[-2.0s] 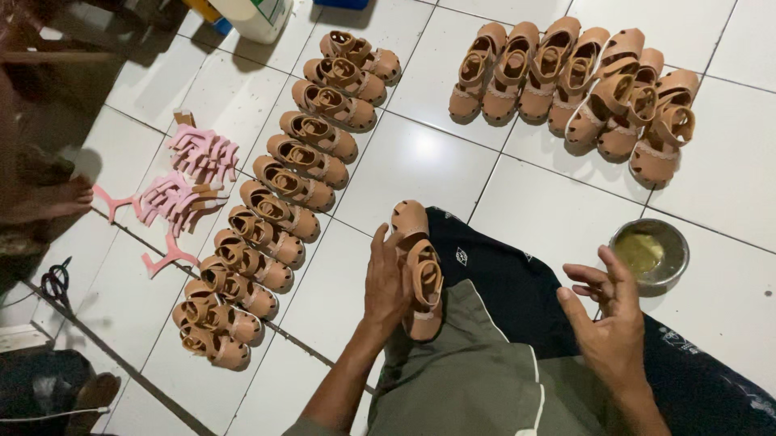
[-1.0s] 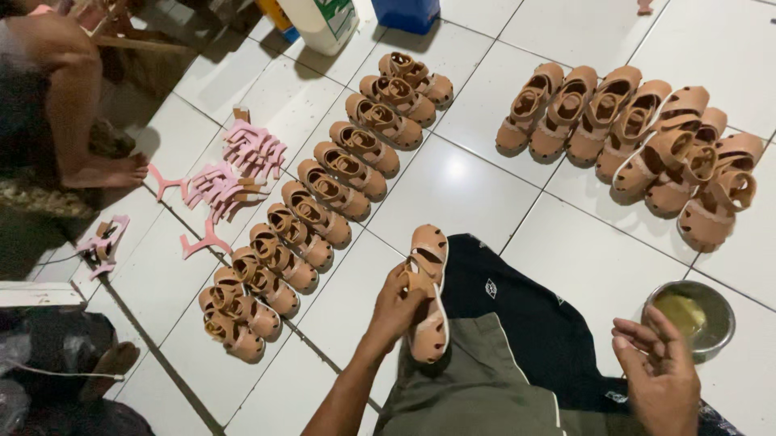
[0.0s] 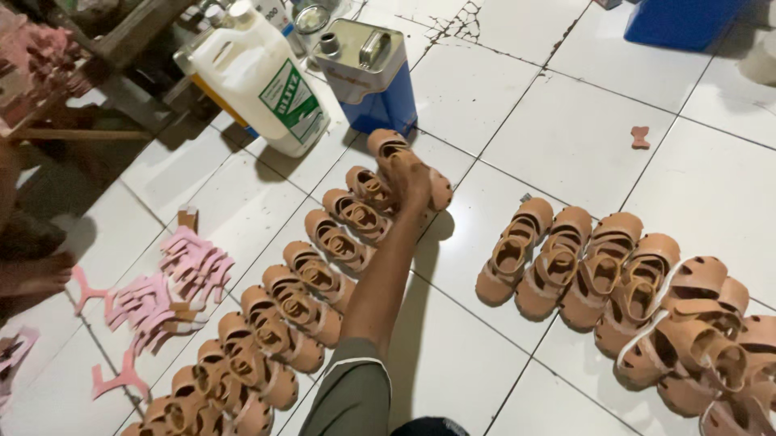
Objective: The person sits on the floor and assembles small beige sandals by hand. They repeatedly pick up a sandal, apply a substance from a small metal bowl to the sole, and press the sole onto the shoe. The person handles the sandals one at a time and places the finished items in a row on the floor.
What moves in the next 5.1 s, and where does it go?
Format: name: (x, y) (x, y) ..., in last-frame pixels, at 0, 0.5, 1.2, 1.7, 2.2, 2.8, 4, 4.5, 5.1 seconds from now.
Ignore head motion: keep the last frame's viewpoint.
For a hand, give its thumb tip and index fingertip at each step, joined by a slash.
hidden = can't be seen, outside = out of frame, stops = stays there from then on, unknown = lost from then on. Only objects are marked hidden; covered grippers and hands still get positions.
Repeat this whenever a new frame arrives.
beige sandal with lace trim: (503, 269) (503, 269) (507, 269) (491, 277) outside outside outside outside outside
beige sandal with lace trim: (527, 224) (527, 224) (532, 228) (524, 238) (527, 429) outside stops
left hand: (419, 166)/(405, 162) (417, 161)/(395, 154) (510, 277)/(501, 264) (509, 252)/(492, 239) outside/(539, 428) outside outside outside outside

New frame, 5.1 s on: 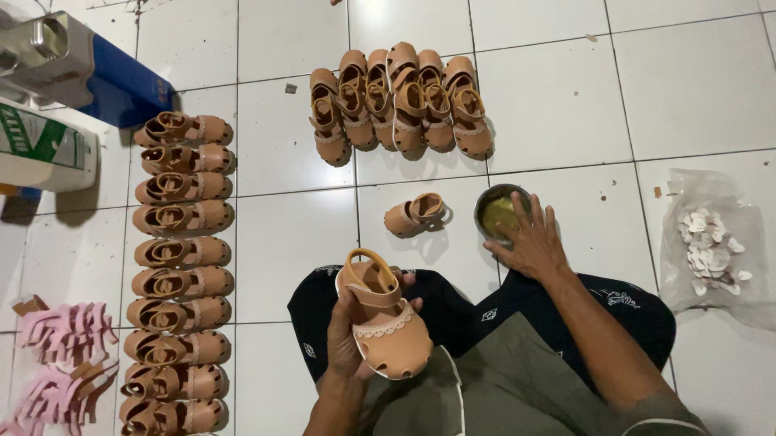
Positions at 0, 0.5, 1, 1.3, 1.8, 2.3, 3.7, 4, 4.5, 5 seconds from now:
beige sandal with lace trim: (383, 317) (384, 312) (384, 321) (387, 320) (392, 326) (400, 313) (402, 305) (410, 309) stops
left hand: (342, 291)/(384, 265) (334, 284)/(374, 251) (348, 310)/(378, 269) (337, 296)/(371, 263) (340, 299)/(375, 265) (355, 290)/(378, 262) (363, 278)/(393, 264) (372, 283)/(396, 264) (382, 284)/(395, 271) (390, 285)/(395, 270)
right hand: (477, 245)/(494, 221) (486, 267)/(465, 251) (402, 325)/(435, 253) (456, 348)/(423, 284) (483, 341)/(407, 311) (477, 341)/(415, 297) (484, 255)/(466, 249) (494, 294)/(429, 284) (466, 354)/(436, 295) (460, 367)/(443, 301)

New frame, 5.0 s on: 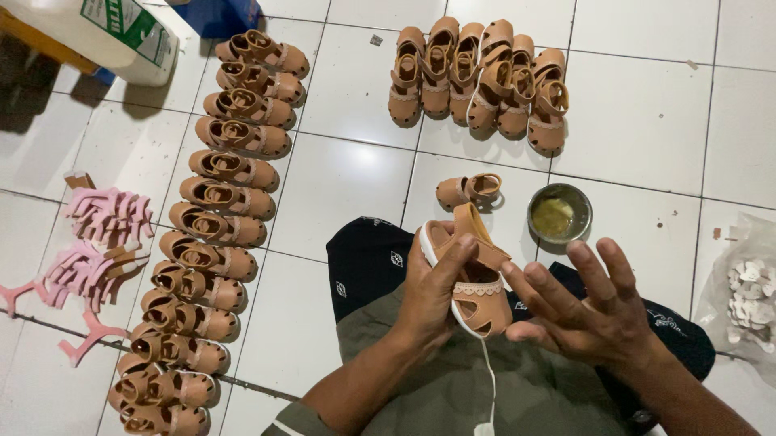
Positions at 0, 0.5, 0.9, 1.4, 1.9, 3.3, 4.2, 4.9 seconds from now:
beige sandal with lace trim: (469, 274) (471, 277) (472, 276) (474, 279) (449, 271) (420, 165) stops
beige sandal with lace trim: (468, 191) (468, 191) (468, 191) (468, 191) (468, 191) (471, 191) (517, 248) (493, 242)
left hand: (466, 237)/(464, 229) (463, 238)/(472, 233) (463, 240)/(475, 237) (460, 239)/(475, 236) (403, 220)/(468, 219) (402, 183)/(402, 187) (469, 243)/(469, 248) (488, 253)/(497, 262)
right hand: (506, 335)/(505, 270) (518, 330)/(508, 271) (517, 338)/(507, 275) (519, 334)/(509, 275) (513, 323)/(545, 261) (473, 197)/(479, 148) (502, 279)/(560, 239) (496, 274)/(554, 230)

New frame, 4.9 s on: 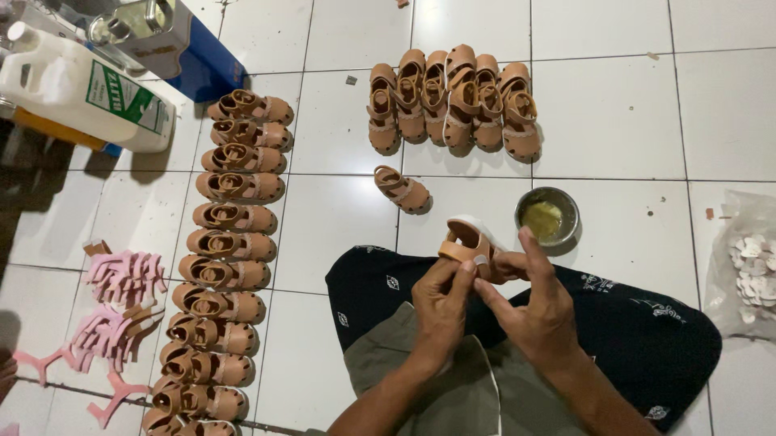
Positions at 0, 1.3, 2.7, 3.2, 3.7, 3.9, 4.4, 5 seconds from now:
beige sandal with lace trim: (473, 252) (506, 252) (523, 266) (539, 288) (520, 285) (476, 302) (451, 295) (425, 301)
left hand: (468, 264)/(480, 271) (481, 240)/(491, 259) (528, 301)/(519, 305) (521, 324)/(521, 311) (449, 253)/(457, 242) (432, 251)/(479, 244) (447, 274)/(444, 263) (404, 271)/(422, 273)
right hand: (481, 283)/(524, 233) (526, 301)/(555, 258) (548, 300)/(587, 267) (564, 315)/(575, 244) (555, 282)/(532, 247) (508, 278)/(510, 246) (486, 279)/(502, 240) (523, 241)/(566, 182)

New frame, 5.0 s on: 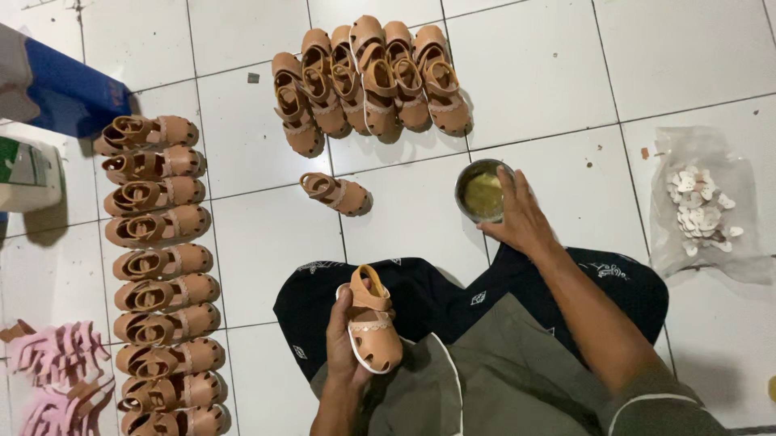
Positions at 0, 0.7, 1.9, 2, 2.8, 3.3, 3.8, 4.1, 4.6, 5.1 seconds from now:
beige sandal with lace trim: (370, 320) (367, 313) (380, 339) (384, 340) (398, 331) (401, 337) (404, 334) (408, 318) (444, 253) (484, 240)
left hand: (344, 289)/(365, 285) (338, 282)/(367, 275) (334, 329)/(357, 261) (336, 330)/(359, 261) (359, 322)/(370, 258) (378, 324)/(366, 266) (386, 313)/(381, 264) (393, 302)/(383, 255) (375, 224)/(355, 209) (378, 211)/(340, 188)
right hand: (465, 223)/(496, 152) (451, 195)/(472, 175) (489, 333)/(410, 304) (501, 329)/(410, 306) (512, 317)/(419, 303) (465, 405)/(438, 314) (471, 389)/(463, 318) (458, 331)/(459, 247) (458, 286)/(470, 233) (497, 271)/(515, 227)

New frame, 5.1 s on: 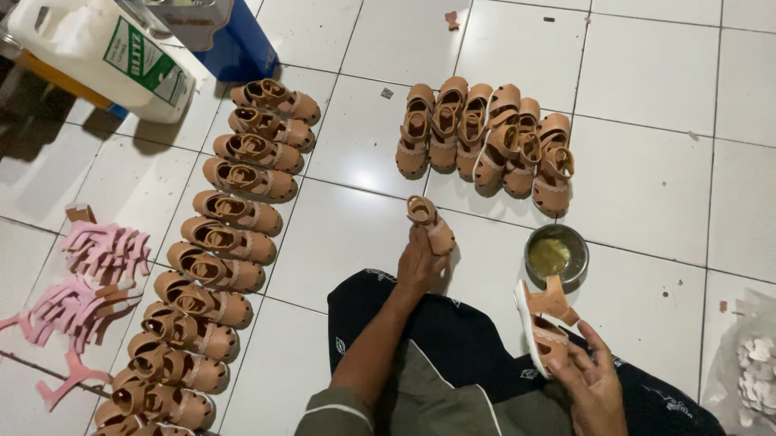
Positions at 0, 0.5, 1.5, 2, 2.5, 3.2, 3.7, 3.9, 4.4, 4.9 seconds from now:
beige sandal with lace trim: (430, 226) (458, 272) (430, 298) (437, 287) (437, 283) (365, 290) outside outside outside hidden
beige sandal with lace trim: (547, 325) (515, 326) (515, 358) (485, 346) (494, 333) (429, 339) outside outside outside hidden
left hand: (452, 255)/(427, 220) (426, 325)/(436, 256) (381, 236)/(436, 261) (381, 246)/(423, 251) (448, 296)/(416, 250) (380, 315)/(369, 277) outside outside outside (388, 232)/(389, 245)
right hand: (553, 360)/(580, 326) (523, 375)/(576, 312) (540, 405)/(588, 323) (495, 386)/(548, 324) (496, 368)/(557, 325) (449, 390)/(491, 322) unknown

